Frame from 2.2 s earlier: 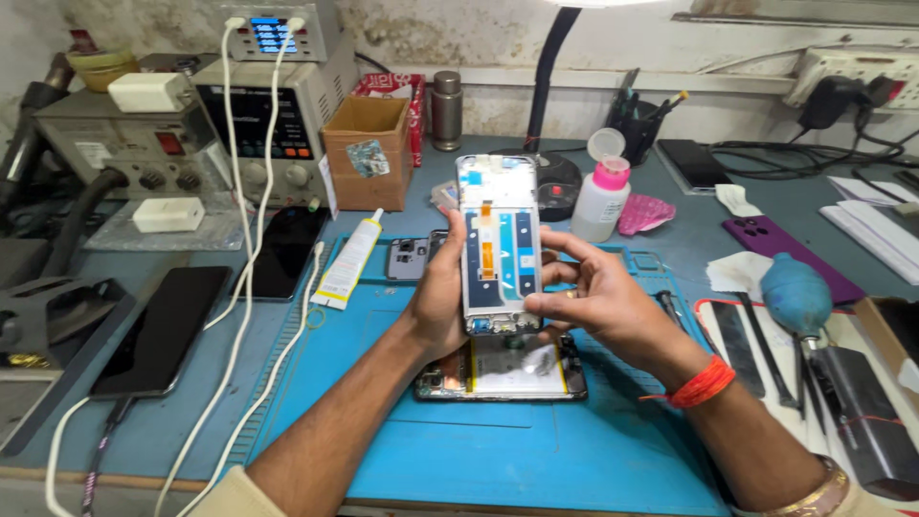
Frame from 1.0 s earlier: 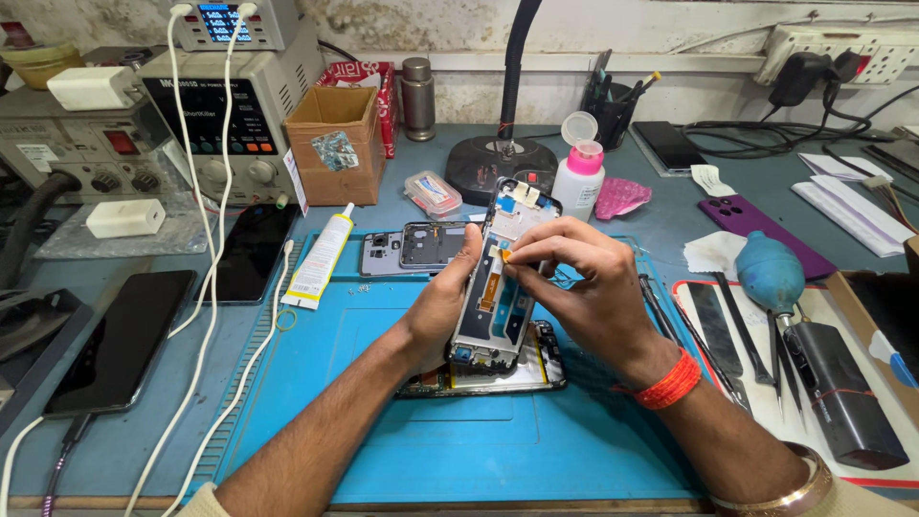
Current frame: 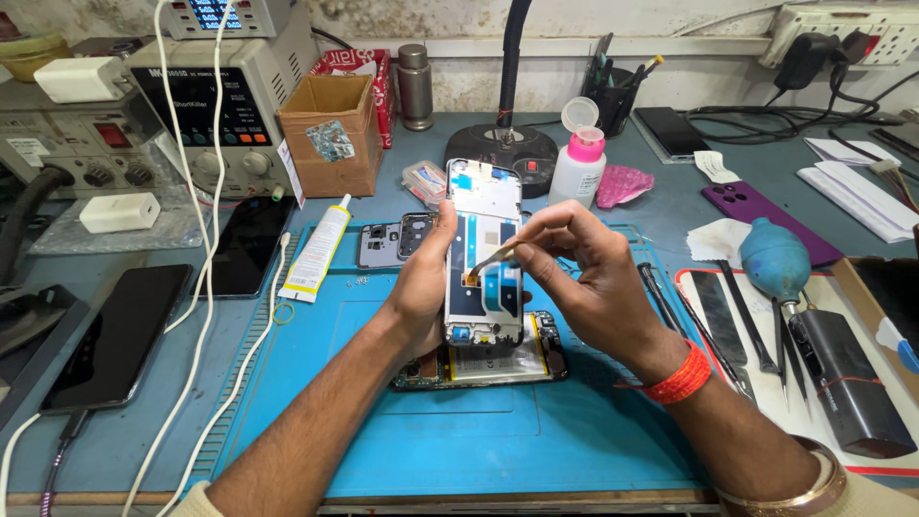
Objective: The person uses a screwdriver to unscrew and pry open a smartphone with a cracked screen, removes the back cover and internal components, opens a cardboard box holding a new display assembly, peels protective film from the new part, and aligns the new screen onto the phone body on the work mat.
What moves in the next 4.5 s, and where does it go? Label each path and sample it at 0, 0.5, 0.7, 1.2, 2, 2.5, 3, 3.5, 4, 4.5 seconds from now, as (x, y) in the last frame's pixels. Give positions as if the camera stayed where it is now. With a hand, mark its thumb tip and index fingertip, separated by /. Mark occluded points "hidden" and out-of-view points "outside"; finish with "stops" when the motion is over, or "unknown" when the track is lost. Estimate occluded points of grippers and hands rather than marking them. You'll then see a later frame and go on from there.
new phone display assembly: (484, 254) (495, 267) (501, 277) (499, 284) (503, 289) (503, 284) (501, 282) (503, 278) (505, 270) (506, 268)
small strip of beige tape: (497, 256) (505, 247) (507, 249) (503, 255) (507, 260) (504, 256) (502, 254) (506, 251) (513, 257) (516, 260)
left hand: (444, 202)/(512, 221) (514, 259)/(458, 176) (511, 264)/(488, 196) (499, 251)/(502, 251) (502, 259)/(499, 263) (502, 268)/(503, 254) (503, 272)/(506, 252) (512, 262)/(502, 263) stops
right hand: (515, 253)/(520, 234) (519, 254)/(520, 209) (519, 255)/(520, 212) (512, 263)/(518, 215) (513, 269)/(521, 224) (514, 264)/(524, 208) (512, 263)/(516, 249) (517, 259)/(519, 263) (525, 263)/(530, 269) (529, 263)/(537, 272)

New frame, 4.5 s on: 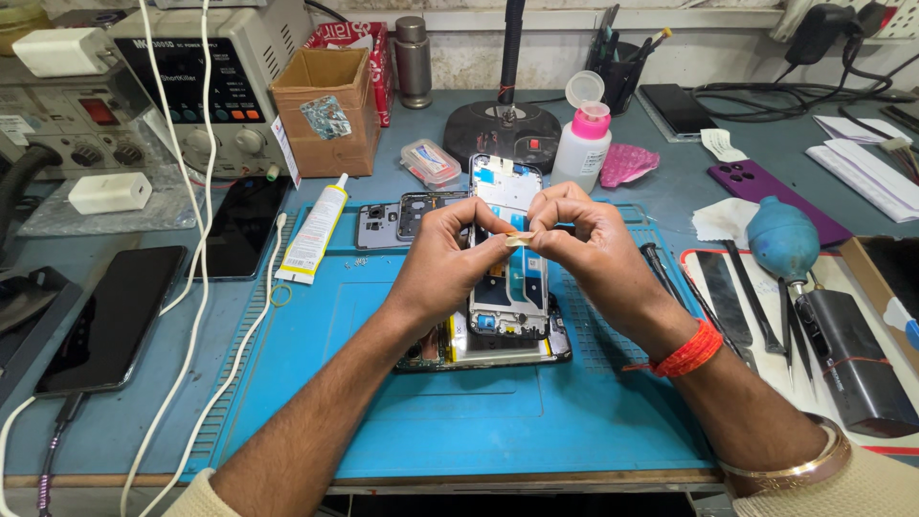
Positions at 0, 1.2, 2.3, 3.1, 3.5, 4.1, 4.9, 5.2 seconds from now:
new phone display assembly: (508, 248) (499, 241) (501, 241) (506, 243) (507, 243) (505, 242) (500, 268) (499, 271)
small strip of beige tape: (518, 240) (506, 219) (502, 217) (505, 224) (508, 223) (519, 234) (515, 233) (508, 230)
left hand: (512, 242)/(507, 245) (511, 219)/(491, 235) (507, 219)/(487, 239) (511, 219)/(493, 238) (517, 224)/(494, 248) (523, 232)/(493, 250) (521, 234)/(497, 243) (513, 235)/(493, 250)
right hand: (533, 242)/(540, 252) (526, 228)/(518, 230) (510, 231)/(519, 237) (514, 241)/(508, 217) (516, 240)/(512, 225) (529, 220)/(519, 223) (606, 159)/(614, 207) (515, 242)/(510, 237)

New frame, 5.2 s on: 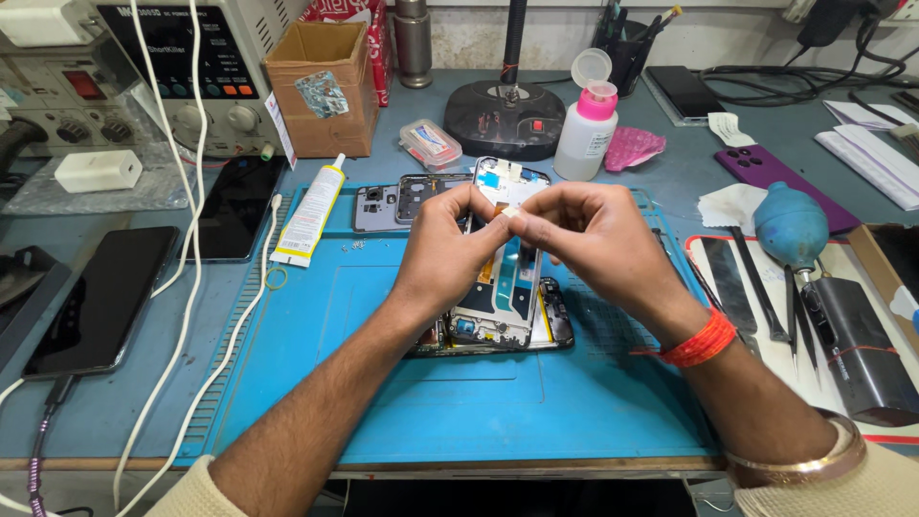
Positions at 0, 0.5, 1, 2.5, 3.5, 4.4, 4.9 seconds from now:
new phone display assembly: (501, 254) (497, 257) (491, 274) (487, 288) stops
small strip of beige tape: (511, 213) (512, 218) (516, 197) (501, 179) (546, 233) (548, 224) (547, 220)
left hand: (516, 217)/(495, 233) (516, 219)/(495, 231) (503, 242)/(481, 203) (489, 180)/(496, 176) (540, 236)/(539, 229) (550, 233)/(520, 216) (547, 233)/(529, 224)
right hand: (519, 224)/(513, 220) (525, 228)/(528, 246) (533, 217)/(530, 223) (598, 160)/(590, 123) (546, 199)/(534, 185) (547, 204)/(530, 192) (545, 210)/(528, 184)

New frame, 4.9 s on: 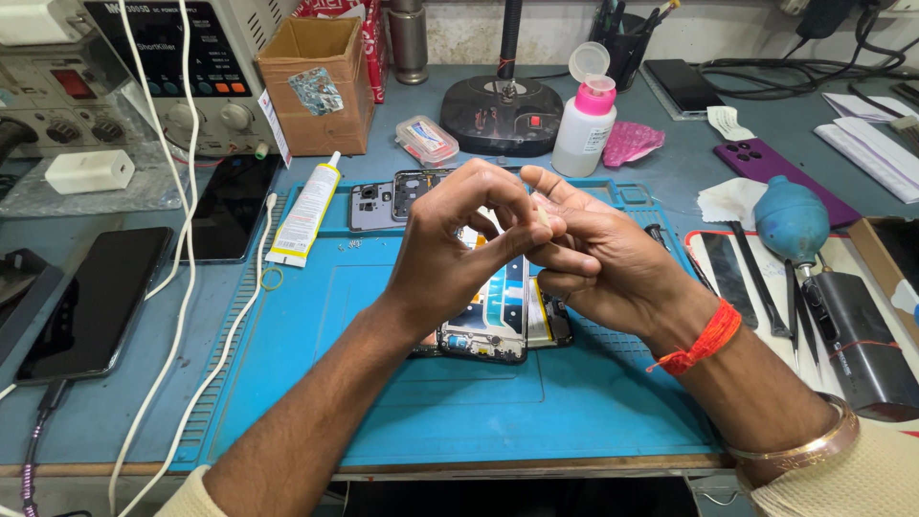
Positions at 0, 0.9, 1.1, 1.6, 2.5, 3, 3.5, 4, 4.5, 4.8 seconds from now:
new phone display assembly: (487, 287) (487, 287) (487, 287) (487, 287) (487, 287) (487, 287) (491, 289) (411, 166) (416, 153) (455, 150)
small strip of beige tape: (546, 218) (543, 207) (544, 214) (547, 234) (553, 243) hidden hidden hidden hidden hidden
left hand: (545, 232)/(527, 223) (533, 234)/(552, 208) (535, 249)/(544, 217) (544, 256)/(543, 233) (549, 261)/(559, 232) (478, 235)/(451, 181) (473, 248)/(467, 207) (361, 137)/(355, 108) (364, 135)/(338, 103) (409, 150)/(370, 111)
right hand: (544, 209)/(526, 181) (545, 206)/(531, 183) (546, 204)/(527, 191) (543, 203)/(504, 200) (546, 193)/(539, 225) (568, 176)/(577, 139) (542, 233)/(540, 229) (501, 331)/(494, 281) (500, 346)/(487, 287) (495, 287)/(521, 155)

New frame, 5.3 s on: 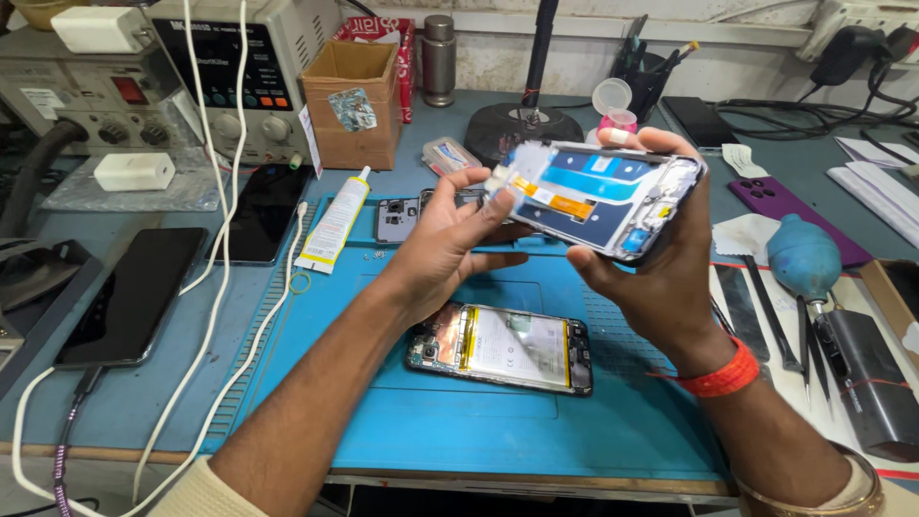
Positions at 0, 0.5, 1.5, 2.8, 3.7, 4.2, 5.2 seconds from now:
new phone display assembly: (596, 198) (578, 213) (546, 341) (526, 345) (523, 344) (526, 344) (543, 347)
open phone body with battery: (498, 349) (498, 349) (498, 349) (481, 337) stops
small strip of beige tape: (616, 136) (584, 154) hidden hidden hidden hidden hidden
left hand: (504, 197)/(489, 175) (519, 221)/(517, 227) (463, 342)/(451, 340) (448, 341)/(464, 283) (451, 345)/(465, 285) (455, 352)/(465, 281) (470, 349)/(472, 299)
right hand: (558, 253)/(637, 140) (551, 272)/(615, 142) (512, 393)/(470, 298) (524, 397)/(453, 346) (515, 394)/(449, 347) (492, 390)/(448, 341) (494, 394)/(473, 345)

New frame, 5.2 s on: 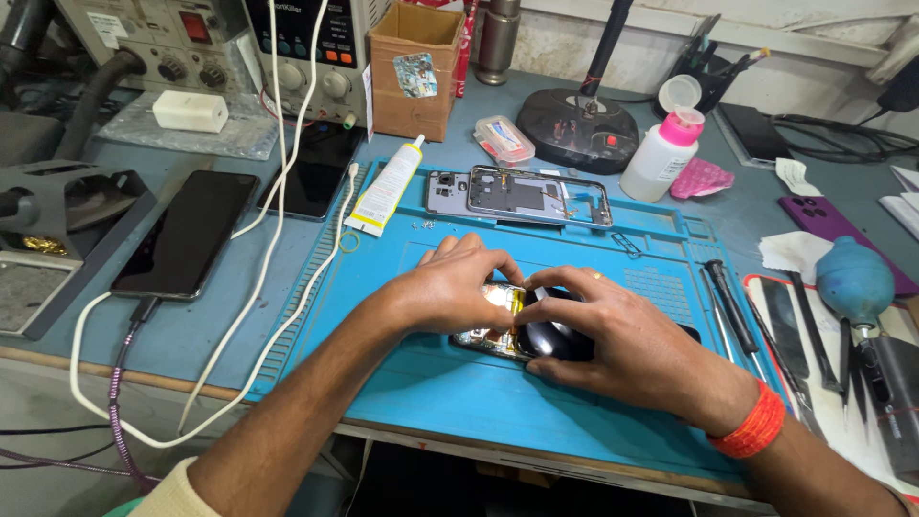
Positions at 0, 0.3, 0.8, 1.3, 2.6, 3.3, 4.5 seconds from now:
new phone display assembly: (596, 336) (594, 334) (594, 336) (598, 333) (617, 347) stops
small strip of beige tape: hidden hidden hidden hidden (616, 304) (604, 329) (595, 342)
left hand: (510, 331)/(514, 283) (507, 328)/(514, 282) (507, 336)/(521, 278) (489, 311)/(506, 286) (502, 379)/(507, 314) (501, 373)/(504, 341) (490, 379)/(494, 361)
right hand: (538, 375)/(522, 326) (538, 373)/(520, 326) (538, 374)/(521, 322) (568, 386)/(539, 308) (596, 436)/(591, 352) (574, 449)/(573, 375) (572, 448)/(568, 396)

